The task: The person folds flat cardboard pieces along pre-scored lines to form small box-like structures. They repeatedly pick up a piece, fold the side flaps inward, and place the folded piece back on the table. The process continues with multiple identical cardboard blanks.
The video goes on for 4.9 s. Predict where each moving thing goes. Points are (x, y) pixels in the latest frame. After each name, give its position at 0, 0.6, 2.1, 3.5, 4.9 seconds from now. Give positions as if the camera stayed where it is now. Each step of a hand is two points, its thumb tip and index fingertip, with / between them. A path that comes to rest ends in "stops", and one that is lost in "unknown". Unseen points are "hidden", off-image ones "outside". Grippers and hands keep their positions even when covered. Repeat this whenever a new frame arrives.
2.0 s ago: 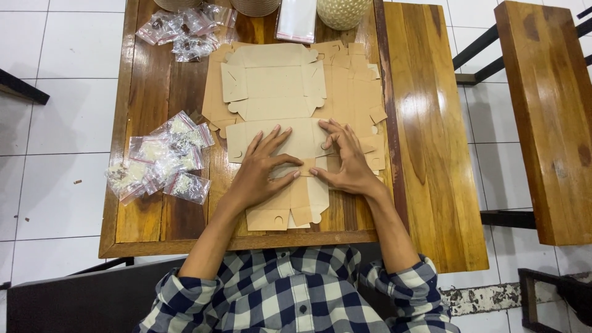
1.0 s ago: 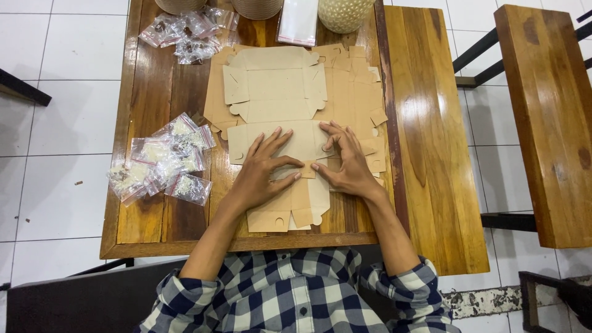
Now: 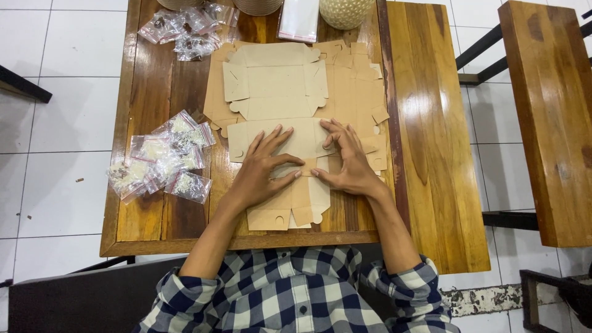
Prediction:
left hand: (300, 173)/(303, 163) (300, 173)/(303, 163) (275, 192)/(275, 173) (273, 188)/(272, 146) (273, 187)/(273, 149)
right hand: (311, 174)/(325, 149) (311, 168)/(325, 148) (318, 163)/(304, 157) (280, 173)/(299, 145) (282, 172)/(300, 146)

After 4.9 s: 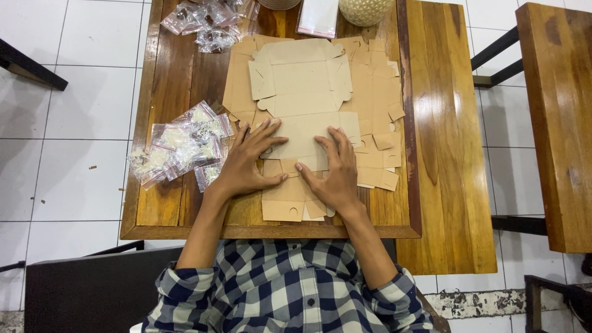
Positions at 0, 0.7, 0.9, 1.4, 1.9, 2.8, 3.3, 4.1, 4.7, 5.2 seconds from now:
left hand: (288, 179)/(289, 141) (284, 163)/(289, 141) (287, 169)/(289, 141) (287, 181)/(290, 142) (285, 167)/(289, 142) (287, 182)/(290, 142) (285, 170)/(289, 142) (287, 176)/(290, 145) (281, 176)/(288, 161) (282, 164)/(277, 157)
right hand: (297, 165)/(315, 139) (298, 165)/(315, 138) (298, 164)/(315, 139) (297, 165)/(315, 138) (298, 165)/(315, 139) (298, 165)/(315, 138) (298, 164)/(314, 138) (298, 166)/(316, 139) (356, 159)/(331, 150) (346, 154)/(351, 146)

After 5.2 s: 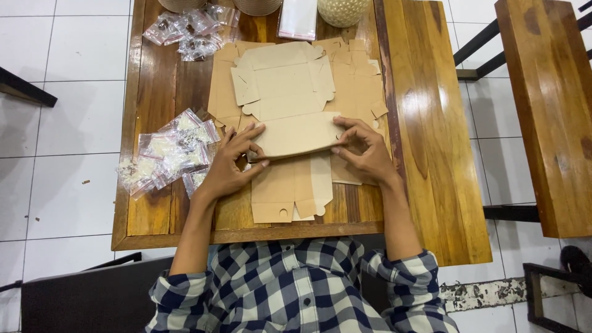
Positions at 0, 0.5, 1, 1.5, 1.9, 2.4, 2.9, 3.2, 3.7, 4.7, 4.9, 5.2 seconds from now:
left hand: (270, 166)/(265, 159) (271, 154)/(260, 143) (273, 154)/(271, 131) (325, 183)/(312, 144) stops
right hand: (332, 153)/(337, 145) (321, 152)/(333, 146) (324, 153)/(324, 151) (319, 153)/(316, 143) (321, 157)/(319, 123) (318, 146)/(323, 122) (317, 137)/(326, 123) (318, 143)/(324, 122) (317, 157)/(321, 123) (317, 139)/(325, 123) (317, 139)/(325, 123) (316, 147)/(323, 123)

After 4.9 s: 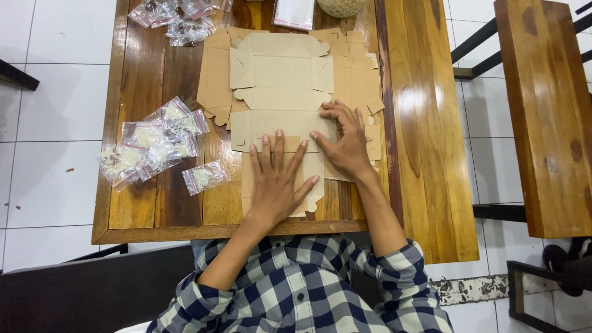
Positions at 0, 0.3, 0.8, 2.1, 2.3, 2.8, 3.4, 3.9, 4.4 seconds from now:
left hand: (318, 180)/(306, 142) (318, 180)/(306, 142) (317, 180)/(305, 142) (318, 180)/(306, 141) (318, 179)/(306, 141) (318, 180)/(306, 141) (301, 179)/(289, 133) (252, 143)/(259, 118) (256, 152)/(257, 115)
right hand: (311, 134)/(320, 117) (309, 142)/(318, 117) (311, 153)/(317, 120) (311, 143)/(318, 116) (312, 149)/(319, 114) (312, 144)/(320, 110) (283, 142)/(274, 138) (286, 142)/(264, 142) (289, 140)/(264, 140)

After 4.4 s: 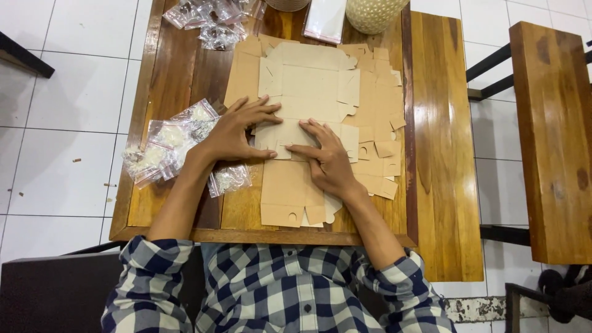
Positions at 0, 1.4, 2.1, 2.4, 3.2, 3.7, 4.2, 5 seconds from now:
left hand: (278, 159)/(282, 123) (279, 157)/(283, 123) (279, 152)/(282, 123) (278, 146)/(282, 123) (279, 159)/(283, 122) (280, 159)/(283, 122) (280, 150)/(282, 125) (273, 178)/(283, 170)
right hand: (311, 149)/(287, 147) (305, 152)/(288, 148) (305, 151)/(289, 149) (307, 150)/(288, 149) (306, 151)/(288, 149) (305, 152)/(289, 148) (309, 152)/(292, 143) (351, 177)/(344, 173)

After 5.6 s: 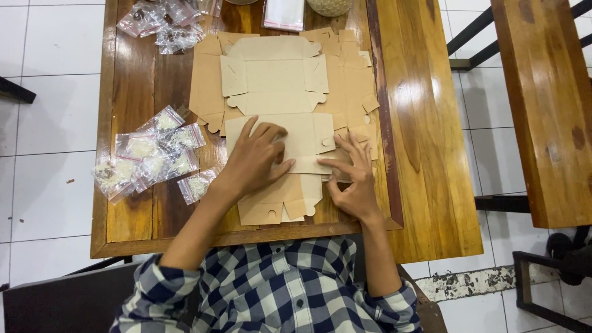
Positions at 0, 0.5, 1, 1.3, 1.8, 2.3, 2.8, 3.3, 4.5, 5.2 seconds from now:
left hand: (290, 163)/(278, 162) (305, 174)/(308, 127) (301, 155)/(305, 131) (300, 150)/(303, 132) (302, 145)/(307, 126) (302, 147)/(305, 127) (301, 146)/(305, 128) (302, 148)/(306, 125) stops
right hand: (332, 178)/(318, 165) (320, 171)/(310, 131) (305, 153)/(317, 93) (307, 150)/(318, 90) (306, 124)/(326, 87) (310, 114)/(329, 87) (311, 145)/(329, 90) (311, 153)/(326, 87) (307, 116)/(331, 85) (311, 154)/(326, 88)

